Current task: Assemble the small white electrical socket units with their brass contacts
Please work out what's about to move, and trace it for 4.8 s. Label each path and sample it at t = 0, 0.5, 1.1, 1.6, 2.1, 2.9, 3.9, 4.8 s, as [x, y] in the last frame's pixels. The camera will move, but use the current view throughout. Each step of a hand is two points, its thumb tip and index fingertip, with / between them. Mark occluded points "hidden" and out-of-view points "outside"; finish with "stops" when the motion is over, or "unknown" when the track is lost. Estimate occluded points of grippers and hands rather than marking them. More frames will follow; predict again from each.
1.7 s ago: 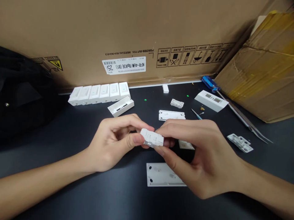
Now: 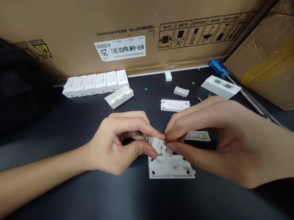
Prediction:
small white socket insert: [161, 147] [161, 148] [159, 148] [160, 149] [159, 149] [156, 136] [158, 128] [156, 135]
left hand: [160, 146]/[166, 144] [161, 147]/[164, 146] [157, 147]/[163, 147] [155, 147]/[161, 149] [157, 148]/[162, 149] [159, 135]/[160, 130] [162, 146]/[169, 117] [152, 140]/[161, 127]
right hand: [172, 146]/[171, 159] [172, 148]/[172, 161] [170, 148]/[172, 160] [169, 144]/[178, 161] [166, 146]/[177, 162] [154, 146]/[166, 150] [157, 137]/[177, 152] [153, 145]/[181, 163]

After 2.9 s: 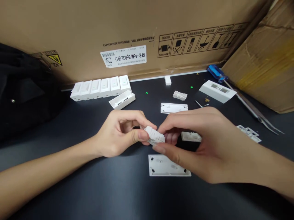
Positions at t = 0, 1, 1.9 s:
small white socket insert: [155, 136] [156, 128] [154, 135]
left hand: [157, 135]/[158, 131] [158, 144]/[165, 120] [150, 139]/[158, 128]
right hand: [152, 145]/[164, 149] [155, 137]/[173, 150] [152, 143]/[175, 159]

